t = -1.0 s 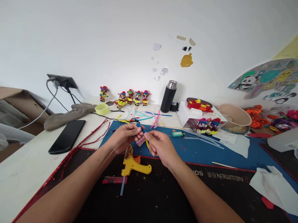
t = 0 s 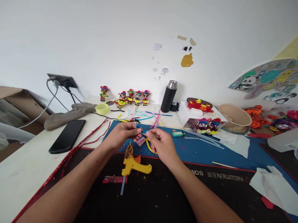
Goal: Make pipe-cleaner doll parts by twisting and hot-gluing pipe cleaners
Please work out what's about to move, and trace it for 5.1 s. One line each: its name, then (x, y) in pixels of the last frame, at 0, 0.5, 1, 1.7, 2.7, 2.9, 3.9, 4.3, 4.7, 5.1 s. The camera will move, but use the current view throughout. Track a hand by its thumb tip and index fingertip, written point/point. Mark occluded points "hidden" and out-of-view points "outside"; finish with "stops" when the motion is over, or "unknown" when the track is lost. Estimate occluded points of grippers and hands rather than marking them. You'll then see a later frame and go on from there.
blue pipe cleaner: (140, 128) (143, 133) (143, 134) (143, 142) (146, 135) (148, 133) (147, 134) (144, 132) (146, 134) (147, 136)
left hand: (145, 133)/(140, 133) (150, 139)/(144, 142) (150, 141)/(144, 143) (145, 144)/(142, 147) (152, 135)/(147, 138) (150, 135)/(145, 137) (148, 133)/(143, 141) (148, 136)/(141, 143) (146, 139)/(142, 144) (150, 136)/(145, 144)
right hand: (146, 132)/(146, 137) (147, 131)/(149, 137) (146, 131)/(148, 137) (142, 137)/(140, 137) (147, 130)/(148, 134) (151, 127)/(148, 131) (148, 129)/(149, 133) (145, 133)/(144, 131) (142, 134)/(143, 136) (147, 130)/(149, 137)

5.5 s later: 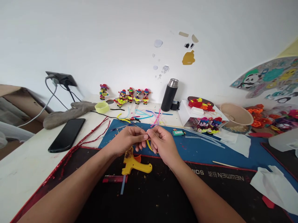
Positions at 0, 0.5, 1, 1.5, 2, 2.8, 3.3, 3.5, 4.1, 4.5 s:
left hand: (153, 136)/(146, 143) (150, 135)/(143, 142) (153, 135)/(147, 141) (148, 132)/(141, 141) (147, 127)/(143, 136) (149, 130)/(145, 132) (144, 123)/(144, 129) (148, 131)/(146, 130) (149, 132)/(146, 132) (149, 133)/(145, 132)
right hand: (148, 129)/(150, 136) (147, 129)/(149, 136) (149, 127)/(153, 136) (147, 129)/(148, 136) (150, 127)/(153, 137) (153, 124)/(149, 134) (149, 127)/(149, 134) (148, 128)/(148, 133) stops

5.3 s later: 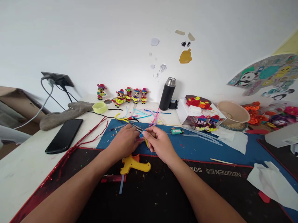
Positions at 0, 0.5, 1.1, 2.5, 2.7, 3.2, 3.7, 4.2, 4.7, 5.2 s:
blue pipe cleaner: (142, 135) (144, 133) (145, 134) (144, 133) (143, 131) (144, 130) (141, 132) (142, 131) (142, 131) (137, 128)
yellow-handled pliers: (147, 142) (148, 141) (148, 142) (148, 143) (147, 143) (147, 142) (147, 142) (147, 142) (147, 141) (142, 132)
pink lighter: (139, 139) (142, 127) (143, 129) hidden hidden (141, 137) stops
left hand: (141, 139)/(139, 139) (144, 129)/(143, 132) (146, 133)/(144, 135) (146, 132)/(145, 137) (148, 135)/(145, 135) (145, 130)/(144, 127) (145, 131)/(141, 131) (145, 128)/(142, 132) (145, 127)/(141, 132) (140, 123)/(136, 129)

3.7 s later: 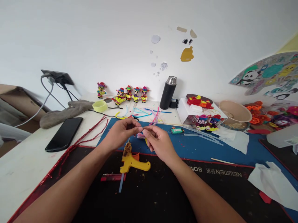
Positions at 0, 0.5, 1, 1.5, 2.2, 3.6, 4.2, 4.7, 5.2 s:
blue pipe cleaner: (142, 131) (142, 130) (142, 130) (138, 127) (139, 129) (135, 122) (137, 122) (136, 122) (137, 125)
yellow-handled pliers: (147, 141) (147, 141) (147, 140) (143, 131) (145, 137) (145, 135) (146, 136) (145, 135) (146, 139)
left hand: (145, 130)/(141, 130) (145, 127)/(142, 131) (145, 126)/(141, 131) (140, 122)/(136, 128) (142, 122)/(139, 126) (133, 114)/(131, 117) (137, 117)/(134, 120) (135, 118)/(136, 115) (141, 130)/(144, 125)
right hand: (143, 130)/(142, 133) (143, 130)/(144, 133) (145, 129)/(147, 132) (144, 134)/(140, 133) (143, 130)/(144, 138) (144, 131)/(145, 133) (147, 126)/(146, 137) stops

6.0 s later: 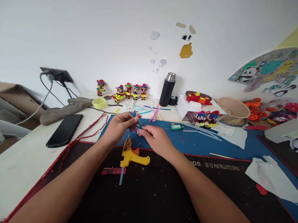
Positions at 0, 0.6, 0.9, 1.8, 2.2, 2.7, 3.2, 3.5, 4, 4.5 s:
yellow-handled pliers: (142, 128) (143, 128) (143, 129) (143, 127) (142, 127) (143, 129) (143, 131) (146, 134) stops
right hand: (140, 130)/(139, 136) (139, 133)/(141, 140) (136, 132)/(140, 141) (139, 129)/(140, 138) (140, 130)/(139, 139) (140, 128)/(138, 135) (143, 127)/(141, 134) (142, 127)/(142, 135) (142, 126)/(143, 134) (145, 122)/(144, 128)

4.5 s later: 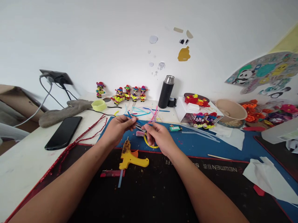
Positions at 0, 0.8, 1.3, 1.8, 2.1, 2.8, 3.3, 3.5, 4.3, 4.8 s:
blue pipe cleaner: (134, 120) (136, 121) (141, 127) (136, 121) (139, 125) (143, 127) (142, 129) (142, 130) (145, 131) (147, 132)
left hand: (140, 120)/(137, 123) (146, 127)/(137, 132) (147, 129)/(138, 136) (142, 122)/(135, 130) (145, 125)/(136, 132) (147, 129)/(140, 139) (146, 131)/(142, 139) (145, 133)/(140, 142) (150, 135)/(143, 143) (149, 130)/(144, 139)
right hand: (144, 124)/(143, 130) (144, 126)/(146, 131) (143, 127)/(146, 132) (144, 125)/(144, 127) (146, 123)/(147, 128) (143, 126)/(145, 130) (143, 126)/(144, 130) (142, 128)/(142, 130) (145, 124)/(149, 131) (146, 123)/(152, 129)

